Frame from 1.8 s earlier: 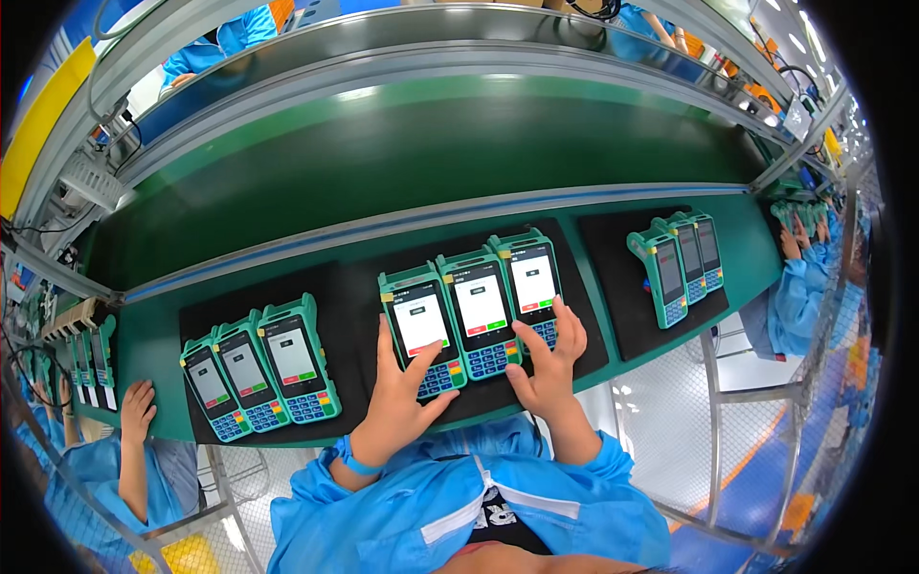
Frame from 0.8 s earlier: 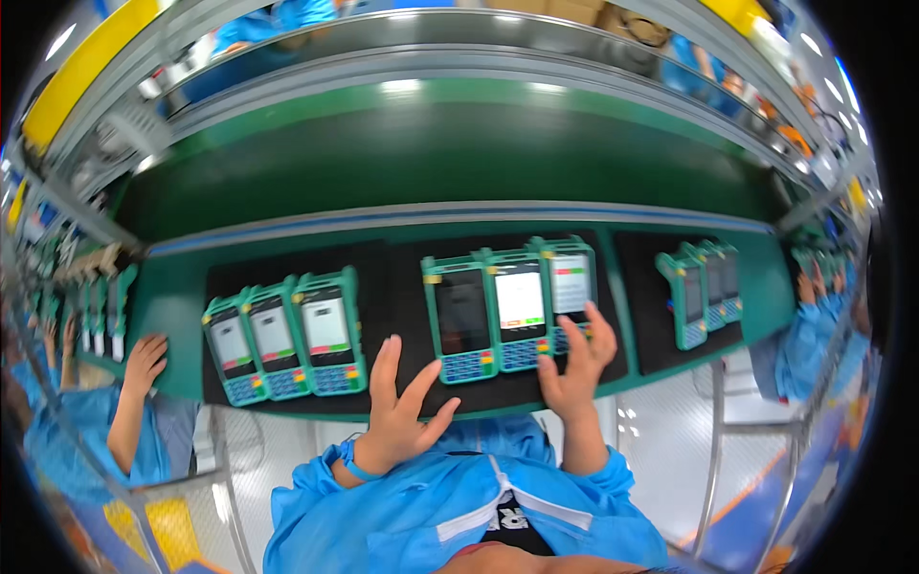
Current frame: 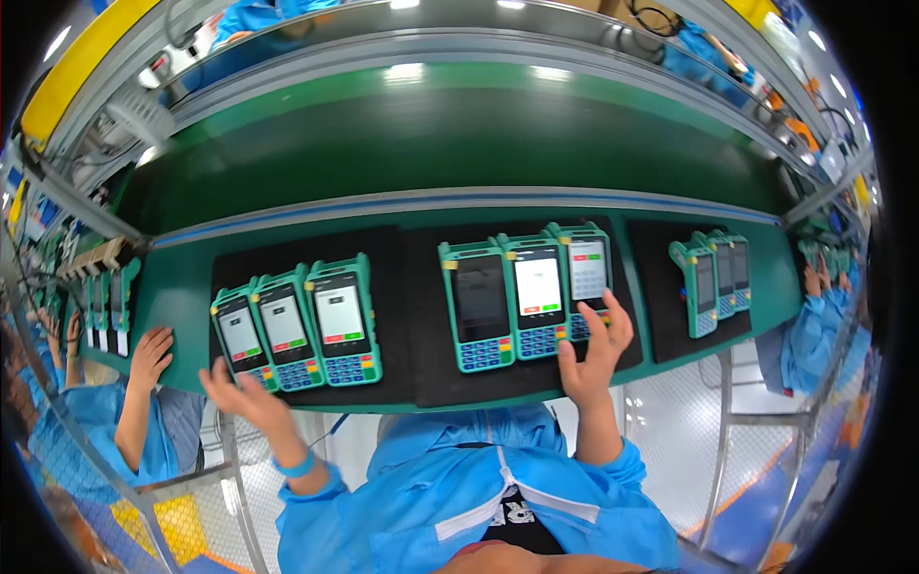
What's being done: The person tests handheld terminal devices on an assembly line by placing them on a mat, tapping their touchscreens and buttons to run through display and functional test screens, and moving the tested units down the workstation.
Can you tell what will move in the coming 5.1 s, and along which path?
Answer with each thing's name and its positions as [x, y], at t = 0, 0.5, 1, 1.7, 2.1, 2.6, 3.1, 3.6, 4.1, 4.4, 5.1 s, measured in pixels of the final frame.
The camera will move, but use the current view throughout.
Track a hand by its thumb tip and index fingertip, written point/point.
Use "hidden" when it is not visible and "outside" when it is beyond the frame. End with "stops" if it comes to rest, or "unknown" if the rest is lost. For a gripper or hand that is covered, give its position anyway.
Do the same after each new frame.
black mat with three green terminals: [536, 298] [536, 298] [536, 298] [536, 298] [536, 298] [536, 298] [536, 298] [536, 298] [536, 298] [550, 301] [591, 294]
black mat with three green terminals: [287, 333] [287, 333] [283, 324] [282, 326] [286, 328] [288, 322] [305, 321] [305, 326] [319, 323] [310, 328] [316, 323]
left hand: [240, 373]/[220, 362] [169, 345]/[187, 344] [196, 307]/[201, 331] [202, 311]/[206, 328] [205, 320]/[209, 337] [219, 313]/[212, 332] [245, 322]/[226, 326] [243, 337]/[226, 323] [244, 335]/[233, 326] [239, 341]/[229, 325] [244, 335]/[233, 327]
right hand: [561, 341]/[582, 307] [546, 344]/[564, 312] [543, 348]/[561, 317] [493, 366]/[506, 324] [407, 421]/[392, 386] [401, 416]/[393, 373] [405, 408]/[411, 373] [349, 381]/[357, 352] [328, 367]/[337, 334] [451, 316]/[450, 286] [501, 301]/[498, 275]

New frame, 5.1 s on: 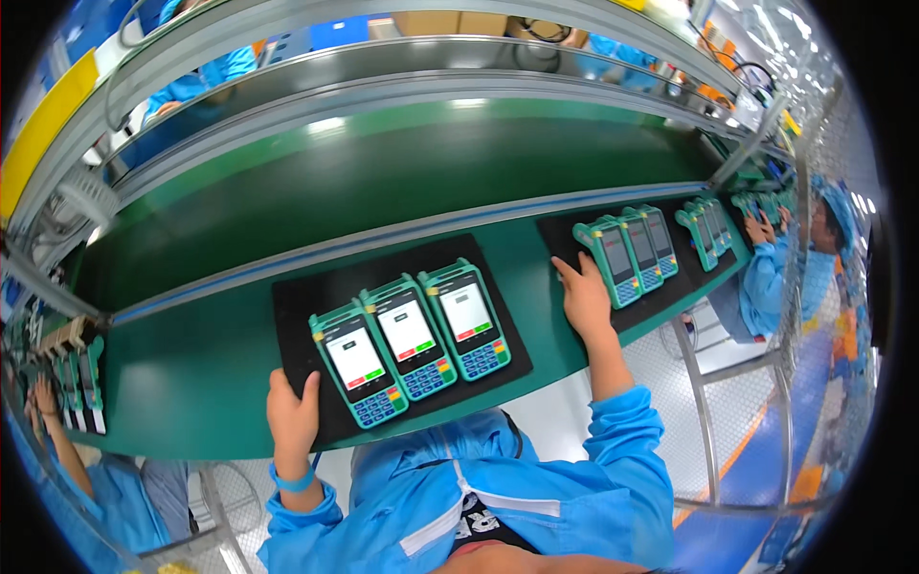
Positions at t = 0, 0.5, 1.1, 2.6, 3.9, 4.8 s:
black mat with three green terminals: [409, 339] [429, 330] [422, 334] [429, 330] [402, 339] [403, 339]
left hand: [314, 375]/[293, 369] [326, 377]/[299, 386] [400, 433]/[319, 366] [502, 518]/[448, 396] [388, 414]/[311, 349] [395, 412]/[306, 354]
right hand: [566, 281]/[559, 259] [523, 308]/[516, 287] [498, 326]/[500, 296] [503, 329]/[505, 299] [457, 359]/[496, 301] [455, 382]/[488, 307]

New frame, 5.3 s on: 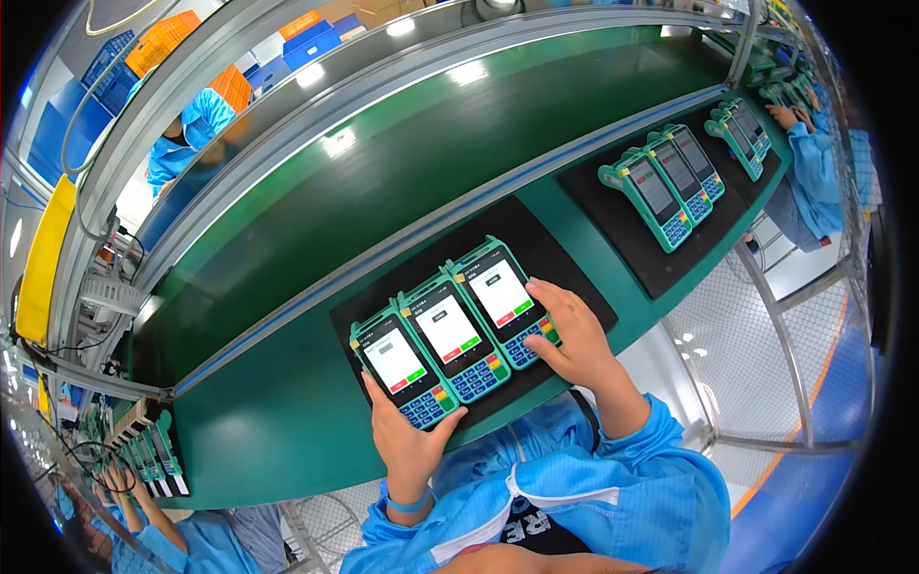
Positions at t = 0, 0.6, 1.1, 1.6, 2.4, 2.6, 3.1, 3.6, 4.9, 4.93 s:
left hand: [463, 410]/[364, 374] [464, 410]/[364, 374] [464, 411]/[368, 374] [462, 412]/[414, 375] [461, 412]/[369, 374] [462, 413]/[369, 376] unknown
right hand: [524, 343]/[532, 287] [527, 337]/[534, 294] [497, 374]/[499, 332] [533, 343]/[544, 290] [534, 338]/[544, 292] [533, 338]/[542, 293] [535, 337]/[541, 295] [534, 337]/[539, 295] [500, 374]/[502, 335] [500, 374]/[503, 334]

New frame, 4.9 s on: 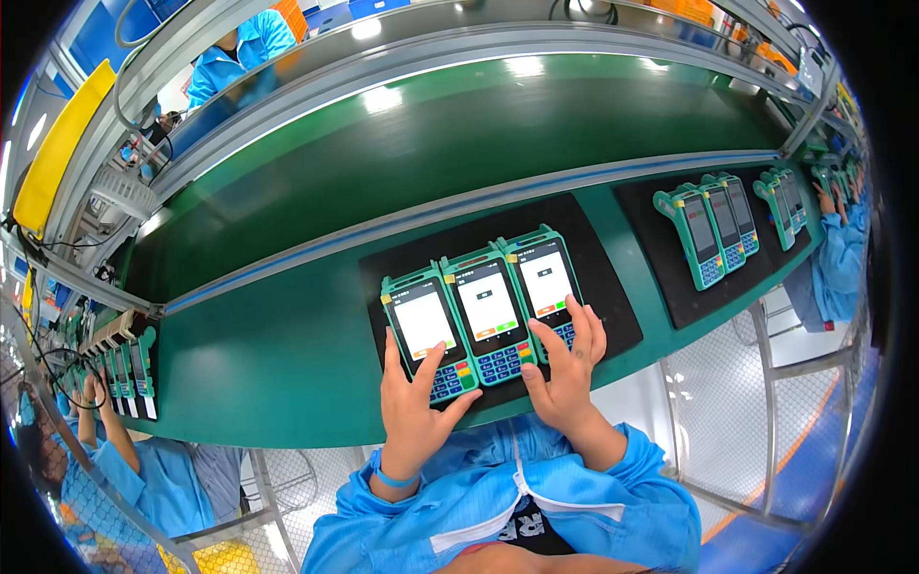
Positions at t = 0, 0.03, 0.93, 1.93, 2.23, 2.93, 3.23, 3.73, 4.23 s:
black mat with three green terminals: [488, 316] [488, 316] [488, 316] [485, 310] [514, 294] [519, 286] [527, 293] [519, 302] [477, 326]
left hand: [474, 393]/[434, 343] [473, 393]/[436, 343] [478, 395]/[392, 337] [354, 334]/[357, 315] [375, 325]/[377, 307] [388, 306]/[390, 289] [404, 304]/[403, 285] [424, 316]/[417, 288] [398, 302]/[410, 294]
right hand: [523, 364]/[534, 326] [523, 364]/[535, 325] [536, 360]/[554, 322] [539, 381]/[551, 359] [529, 386]/[540, 372] [444, 402]/[441, 398] [377, 405]/[366, 400] [364, 400]/[357, 395] [402, 311]/[403, 299]

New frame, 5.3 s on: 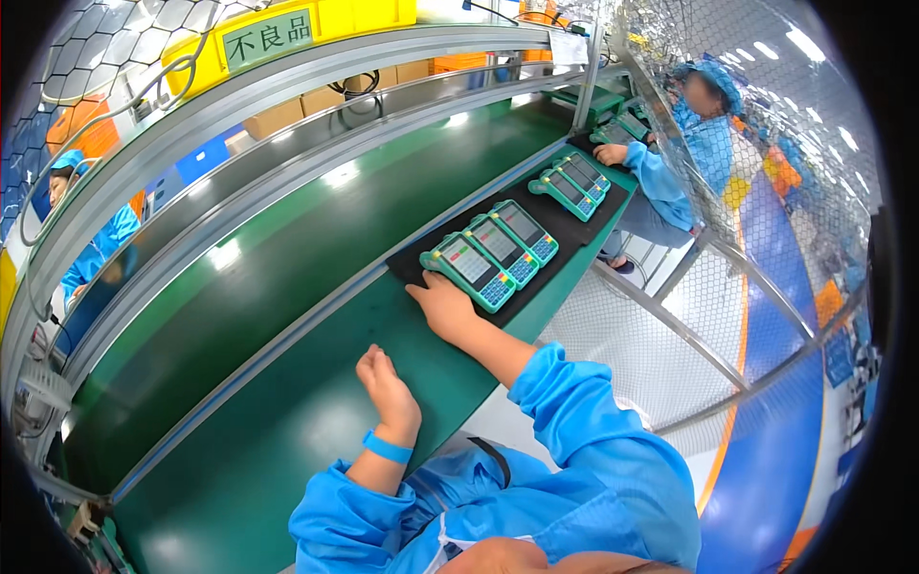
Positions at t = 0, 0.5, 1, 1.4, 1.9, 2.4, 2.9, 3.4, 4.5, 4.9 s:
black mat with three green terminals: [500, 251] [500, 253] [495, 252] [297, 439] stops
left hand: [376, 354]/[376, 345] [339, 382]/[342, 372] [342, 390]/[330, 380] [410, 427]/[395, 393] [410, 454]/[388, 417] outside outside outside unknown
right hand: [431, 305]/[411, 286] [440, 298]/[422, 286] [436, 294]/[422, 282] [272, 449]/[275, 446] [268, 462]/[277, 452] [265, 464]/[271, 456] [262, 469]/[267, 461] [145, 489]/[156, 497] unknown

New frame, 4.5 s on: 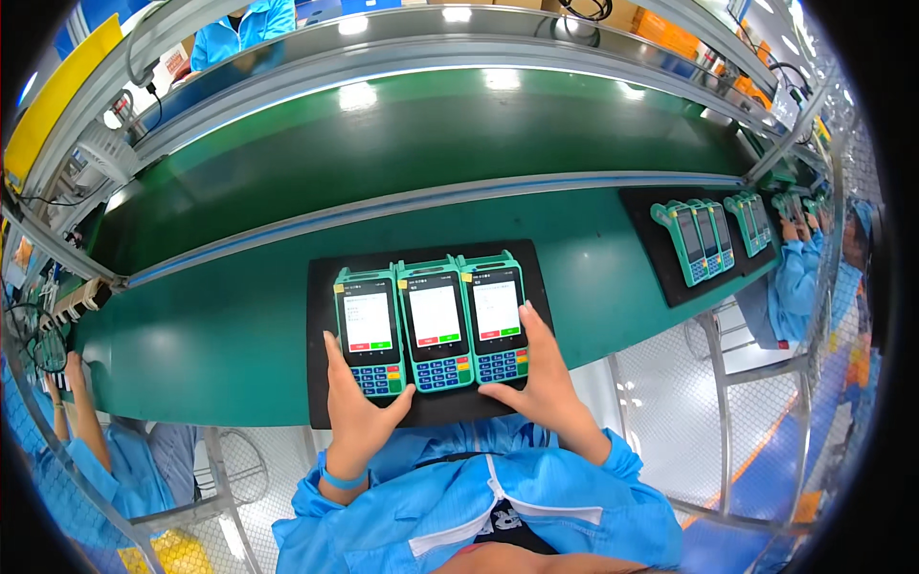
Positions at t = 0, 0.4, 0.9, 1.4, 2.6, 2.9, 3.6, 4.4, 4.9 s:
left hand: [406, 392]/[326, 335] [404, 396]/[353, 350] [412, 393]/[379, 348] [420, 392]/[337, 333] [412, 394]/[331, 326] [414, 393]/[332, 325] [396, 392]/[325, 330] [313, 366]/[296, 348] [198, 364]/[171, 361]
right hand: [485, 391]/[521, 310] [485, 382]/[504, 335] [469, 401]/[478, 350] [512, 367]/[523, 339] unknown

